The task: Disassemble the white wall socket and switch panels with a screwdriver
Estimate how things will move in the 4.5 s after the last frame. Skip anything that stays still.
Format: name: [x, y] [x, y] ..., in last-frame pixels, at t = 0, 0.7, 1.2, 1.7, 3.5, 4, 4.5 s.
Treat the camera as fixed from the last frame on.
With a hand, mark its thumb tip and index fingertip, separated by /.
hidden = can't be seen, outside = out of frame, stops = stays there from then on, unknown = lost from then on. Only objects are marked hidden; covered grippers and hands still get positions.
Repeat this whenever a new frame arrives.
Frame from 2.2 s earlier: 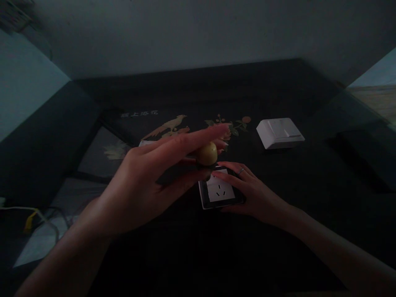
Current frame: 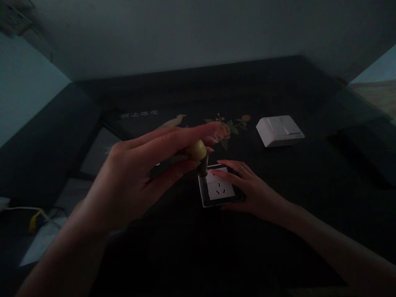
left hand: [196, 162]/[222, 124] [203, 165]/[217, 143] unknown

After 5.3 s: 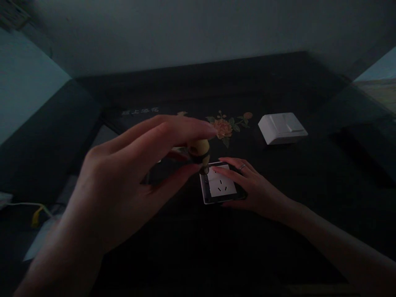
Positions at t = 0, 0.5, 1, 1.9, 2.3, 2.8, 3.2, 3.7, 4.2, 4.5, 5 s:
yellow and black screwdriver: [201, 156] [201, 153] [205, 155] [206, 152] [202, 153] [197, 149] [199, 153] [196, 152] [191, 150] [200, 155] [199, 151]
left hand: [199, 165]/[212, 134] [205, 164]/[215, 129] [202, 164]/[224, 126] [210, 171]/[224, 134] [213, 166]/[213, 129] [205, 159]/[216, 129] [204, 164]/[217, 137] [206, 164]/[221, 133] [198, 154]/[200, 138] [192, 162]/[212, 127] [200, 158]/[213, 115]

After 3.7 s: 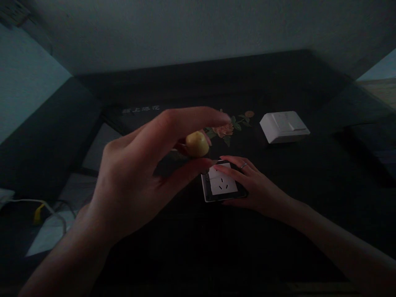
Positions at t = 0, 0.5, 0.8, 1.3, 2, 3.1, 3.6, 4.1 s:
left hand: [208, 161]/[224, 129] [200, 150]/[202, 135] [194, 159]/[215, 123] [203, 155]/[216, 111] [199, 156]/[215, 116] [205, 160]/[216, 128] unknown
right hand: [226, 197]/[214, 167] [225, 198]/[214, 167] [225, 197]/[214, 167] [226, 197]/[214, 167] [226, 198]/[214, 167] [220, 181]/[212, 169] [213, 173]/[210, 179] [214, 172]/[211, 177]

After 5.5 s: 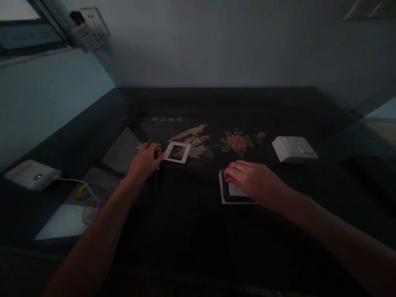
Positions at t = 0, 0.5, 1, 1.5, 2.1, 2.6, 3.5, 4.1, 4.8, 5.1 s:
black and white socket module: [235, 188] [233, 189] [232, 189] [233, 190] [231, 191] [234, 187] [230, 190] [226, 187] [172, 143] [173, 141]
left hand: [162, 153]/[160, 146] [235, 211]/[232, 166] [234, 208]/[232, 177] [233, 208]/[234, 179] [233, 207]/[233, 178] [229, 205]/[231, 175] [218, 206]/[230, 178] [217, 207]/[225, 164] [173, 150]/[164, 137] [171, 144]/[165, 135]
right hand: [227, 176]/[227, 180] [228, 180]/[227, 183] [227, 181]/[224, 181] [227, 181]/[225, 181] [226, 181]/[225, 181] [245, 170]/[242, 173] [248, 178]/[243, 181] [249, 154]/[248, 162] [177, 178]/[178, 170] [173, 173]/[174, 164]

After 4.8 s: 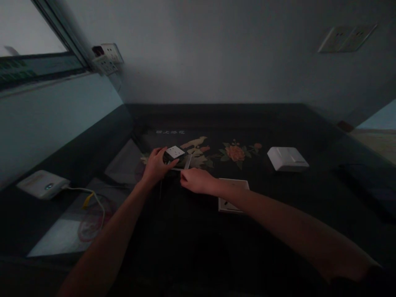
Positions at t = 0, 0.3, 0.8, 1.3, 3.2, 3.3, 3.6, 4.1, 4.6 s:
yellow and black screwdriver: [161, 184] [161, 184] [161, 184] [161, 184] [165, 165] [165, 166] [162, 168] [161, 171] [172, 172]
black and white socket module: [174, 153] [175, 152] [169, 149] [164, 142] [175, 147] stops
white socket back box: [233, 196] [233, 196] [233, 196] [233, 196] [198, 192] [200, 192] [202, 193] [206, 192] [218, 190]
white square cover frame: [183, 163] [183, 163] hidden hidden [202, 159] stops
left hand: [176, 160]/[168, 148] [174, 155]/[168, 146] [168, 150]/[164, 144] [168, 140]/[159, 131] [171, 163]/[169, 156] [171, 164]/[169, 157] [169, 165]/[168, 158] [165, 169]/[166, 163] [179, 165]/[177, 160]

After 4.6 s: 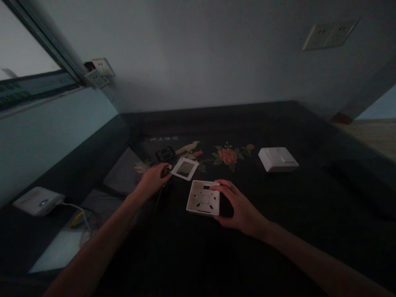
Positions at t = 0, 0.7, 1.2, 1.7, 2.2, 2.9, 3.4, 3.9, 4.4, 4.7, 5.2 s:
white socket back box: [204, 198] [177, 185] [143, 170] [147, 167] [144, 169] stops
white switch panel box: [278, 159] [278, 159] [278, 159] [278, 159] [262, 167] [222, 191] [215, 197] [215, 207] [220, 215] stops
left hand: [171, 173]/[169, 167] [177, 202]/[180, 168] [150, 175]/[146, 158] [153, 171]/[148, 157] [168, 159]/[169, 152] [218, 207]/[209, 168] [215, 207]/[197, 171] [219, 209]/[212, 182] [228, 222]/[220, 186] [227, 218]/[219, 185] [228, 228]/[220, 184]
right hand: [217, 218]/[210, 191] [186, 202]/[179, 172] [236, 177]/[230, 164] [297, 162]/[299, 152] [258, 173]/[261, 154] [226, 209]/[224, 175] [216, 221]/[225, 188] [222, 229]/[229, 182] [219, 230]/[215, 196] [219, 232]/[215, 196] [219, 236]/[214, 202]

